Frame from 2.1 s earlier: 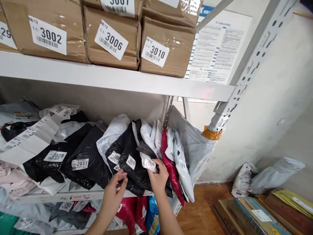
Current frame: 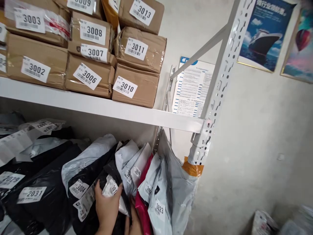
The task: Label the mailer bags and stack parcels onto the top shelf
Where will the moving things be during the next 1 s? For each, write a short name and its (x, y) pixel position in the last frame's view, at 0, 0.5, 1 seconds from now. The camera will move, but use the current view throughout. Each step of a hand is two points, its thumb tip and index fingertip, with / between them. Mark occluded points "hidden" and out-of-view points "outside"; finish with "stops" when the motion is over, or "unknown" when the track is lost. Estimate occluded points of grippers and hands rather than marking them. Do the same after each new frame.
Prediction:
bunch of black and gray mailer bags: (113, 188) (112, 192) (111, 202)
left hand: (119, 181)/(98, 179) (107, 194)/(86, 189) (107, 197)/(83, 192)
right hand: (130, 216)/(129, 202) (128, 215)/(130, 203) (131, 195)/(128, 193)

